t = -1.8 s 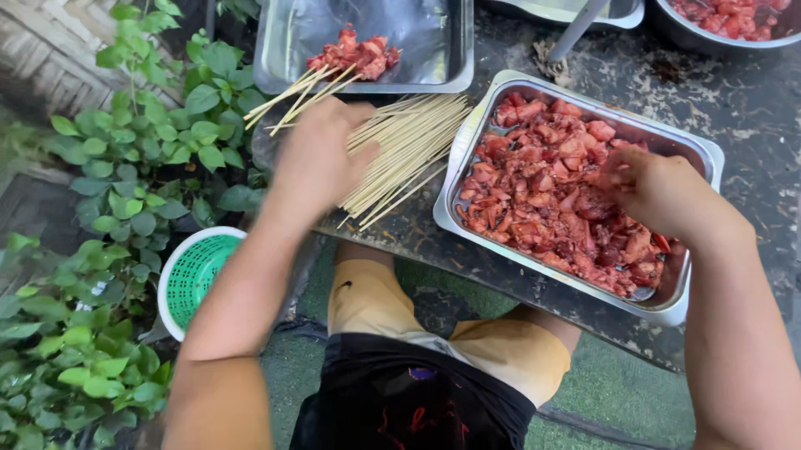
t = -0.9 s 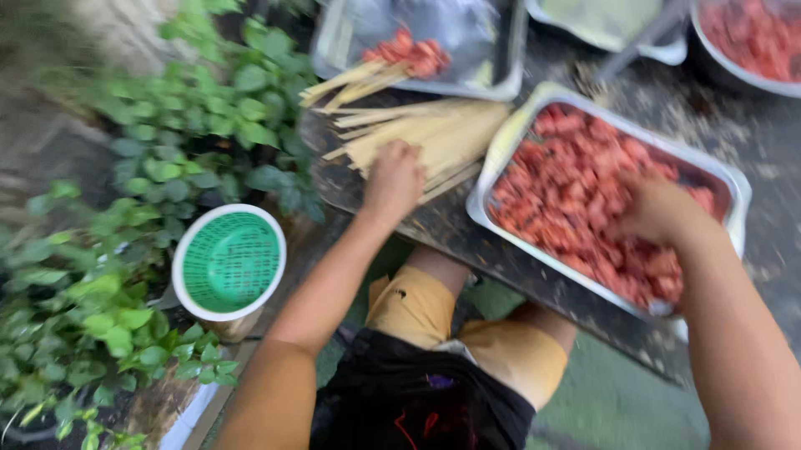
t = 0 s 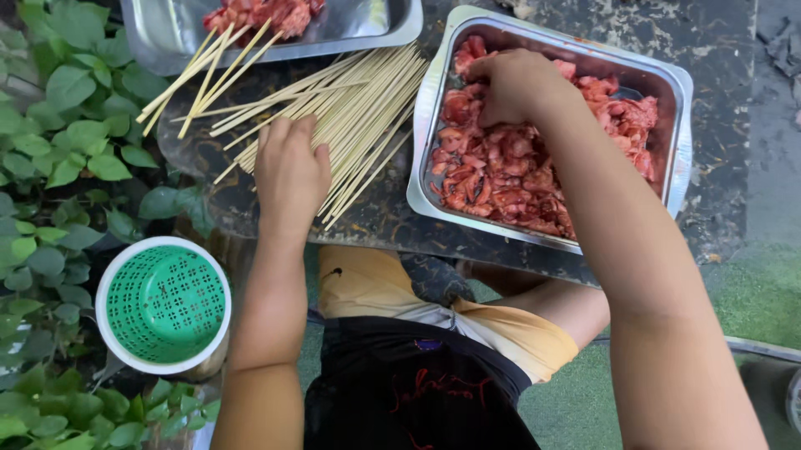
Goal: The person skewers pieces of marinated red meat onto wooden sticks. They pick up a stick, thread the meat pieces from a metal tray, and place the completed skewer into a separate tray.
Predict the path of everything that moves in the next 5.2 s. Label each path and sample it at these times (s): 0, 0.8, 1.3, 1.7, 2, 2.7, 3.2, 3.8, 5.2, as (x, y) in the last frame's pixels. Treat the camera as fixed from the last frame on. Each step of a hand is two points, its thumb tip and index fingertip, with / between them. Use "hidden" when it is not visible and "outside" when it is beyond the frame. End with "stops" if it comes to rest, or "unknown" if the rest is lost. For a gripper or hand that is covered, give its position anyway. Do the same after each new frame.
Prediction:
wooden skewer: hidden hidden hidden (380, 77) (448, 115) (458, 144) (466, 153) (460, 157) (467, 175)
dark red strip of marinated meat: hidden hidden (549, 70) (555, 87) (561, 98) (572, 100) (576, 125) (573, 137) (567, 165)
left hand: (321, 144)/(313, 118) (308, 156)/(314, 146) (320, 155)/(326, 148) (339, 122)/(340, 116) (397, 132)/(391, 135) (411, 156)/(401, 157) (410, 164)/(403, 167) (415, 167)/(405, 174) (440, 176)/(431, 181)
right hand: (487, 125)/(467, 73) (466, 117)/(450, 101) (546, 71)/(541, 87) (557, 83)/(555, 70) (557, 93)/(557, 81) (573, 120)/(583, 59) (558, 138)/(560, 117) (548, 147)/(560, 129) (539, 172)/(555, 157)

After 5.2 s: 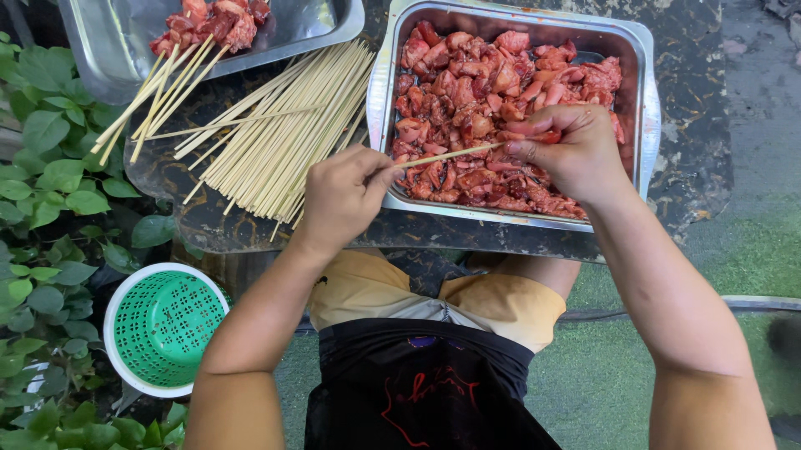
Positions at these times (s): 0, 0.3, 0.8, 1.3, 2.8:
wooden skewer: (428, 160) (468, 135) (461, 150) (467, 131) (486, 132)
dark red strip of marinated meat: (531, 136) (569, 78) (562, 90) (573, 100) (585, 80)
left hand: (400, 165)/(393, 171) (424, 163)/(420, 167) (431, 171)/(424, 172) (425, 148)/(420, 150) (430, 170)/(428, 174)
right hand: (503, 147)/(518, 130) (623, 45)/(515, 58) (618, 31)/(591, 35) (658, 34)/(589, 89) (656, 2)/(610, 54)

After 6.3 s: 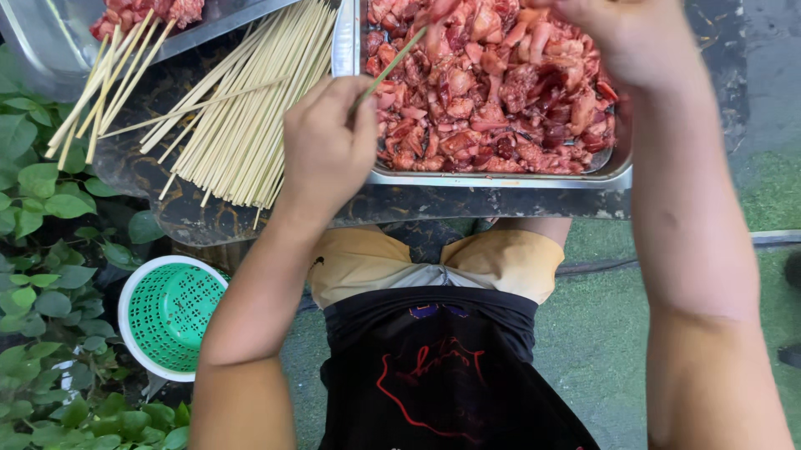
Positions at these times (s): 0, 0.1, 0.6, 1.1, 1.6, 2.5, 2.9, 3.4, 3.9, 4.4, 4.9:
wooden skewer: (388, 70) (386, 77) (410, 104) (413, 106) (408, 112) (419, 101) (417, 117) (368, 138) (425, 105) (442, 110) (446, 110)
dark red strip of marinated meat: (441, 10) (434, 25) (439, 78) (445, 82) (439, 89) (456, 82) (450, 101) (416, 123) (449, 91) (471, 84) (472, 90)
chunk of marinated red meat: hidden hidden (551, 86) (558, 35) (561, 68) (573, 36) (561, 61) (521, 82) (555, 20) (556, 24) (530, 44)
left hand: (370, 99)/(380, 88) (358, 112)/(366, 98) (358, 143)/(361, 130) (361, 149)/(362, 139) (357, 153)/(359, 143) (354, 138)/(351, 126) (345, 141)/(338, 152) (329, 146)/(317, 154) (371, 137)/(373, 156) (388, 151)/(387, 164) (401, 149)/(399, 157)

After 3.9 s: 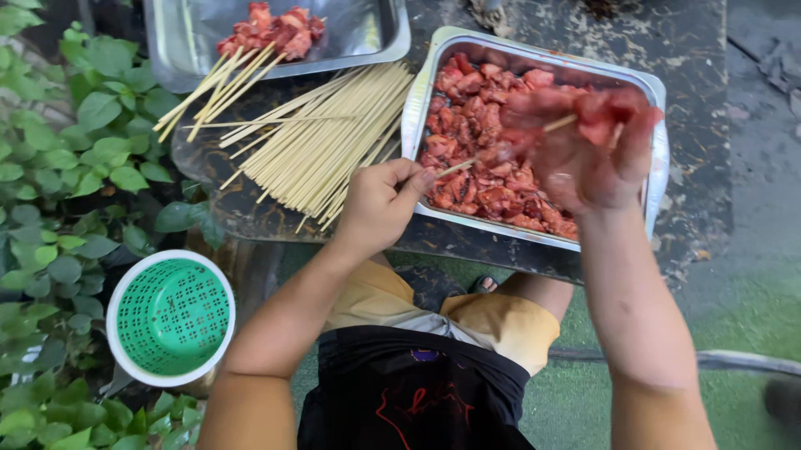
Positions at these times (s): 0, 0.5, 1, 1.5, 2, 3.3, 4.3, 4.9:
wooden skewer: (482, 157) (498, 163) (501, 165) (511, 163) (503, 161) (440, 123) (226, 68) (226, 68)
wooden skewer: (269, 121) (269, 121) (269, 121) (269, 121) (269, 121) (269, 121) (269, 123) (344, 127)
dark red strip of marinated meat: (503, 151) (521, 150) (520, 155) (537, 146) (531, 140) (476, 87) hidden hidden
chunk of marinated red meat: (601, 115) (600, 118) (578, 128) (621, 118) (593, 124) (508, 72) hidden hidden
chunk of marinated red meat: hidden hidden hidden hidden hidden hidden (584, 128) (588, 95)
left hand: (431, 174)/(426, 190) (443, 187)/(437, 199) (453, 189)/(448, 195) (459, 184)/(451, 197) (441, 189)/(440, 197) (390, 142)/(393, 145) (283, 138)/(297, 131) (339, 114)/(362, 112)
right hand: (644, 113)/(573, 118) (693, 71)/(623, 107) (663, 87)/(596, 124) (691, 73)/(640, 91) (689, 71)/(628, 104) (595, 106)/(583, 69) (604, 142)/(573, 119) (583, 107)/(582, 92)

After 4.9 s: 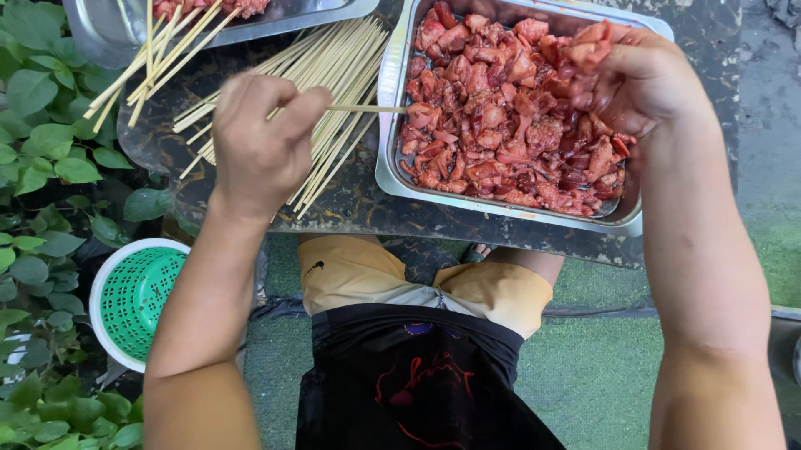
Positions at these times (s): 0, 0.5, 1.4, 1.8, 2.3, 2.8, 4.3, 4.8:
wooden skewer: (307, 106) (365, 118) (375, 127) (405, 107) (418, 135) (419, 141) (492, 179) (495, 172)
chunk of marinated red meat: (588, 50) (550, 75) (577, 78) (573, 73) (563, 111) (569, 116) (591, 112) (587, 128)
left hand: (301, 90)/(327, 87) (403, 113)/(402, 111) (370, 113)/(391, 111) (372, 133)/(391, 113) (389, 143)/(399, 130) (387, 149)/(389, 142) (456, 194)/(462, 211) (462, 193)/(464, 197)
right hand: (582, 66)/(582, 47) (552, 75)/(544, 77) (581, 74)/(589, 77) (573, 84)/(575, 92) (555, 121)/(555, 103) (556, 133)/(561, 114) (650, 76)/(608, 71) (664, 76)/(599, 124)

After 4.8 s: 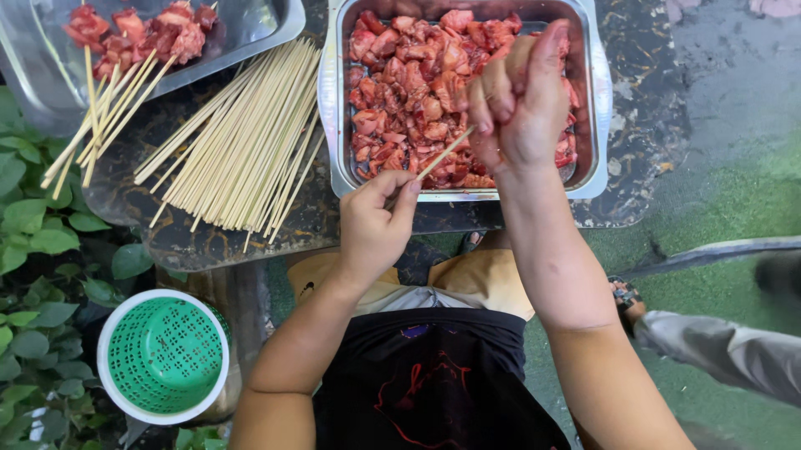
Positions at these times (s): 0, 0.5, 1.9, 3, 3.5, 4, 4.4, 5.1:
wooden skewer: (441, 157) (445, 158) (450, 165) (462, 162) (446, 162) (456, 151) (458, 142) (393, 124)
chunk of marinated red meat: (511, 98) (504, 111) (513, 96) (534, 96) (504, 109) (520, 84) (494, 83) (431, 54)
left hand: (414, 184)/(417, 187) (422, 184)/(425, 183) (415, 204)/(427, 205) (410, 216)/(418, 214) (405, 208)/(413, 205) (413, 202)/(424, 202) (423, 203)/(426, 195) (380, 171)/(386, 164)
right hand: (560, 33)/(519, 90) (533, 42)/(512, 101) (553, 29)/(525, 79) outside/(547, 80) (520, 18)/(510, 92) (560, 11)/(518, 57) (517, 22)/(493, 75) (510, 29)/(473, 29)

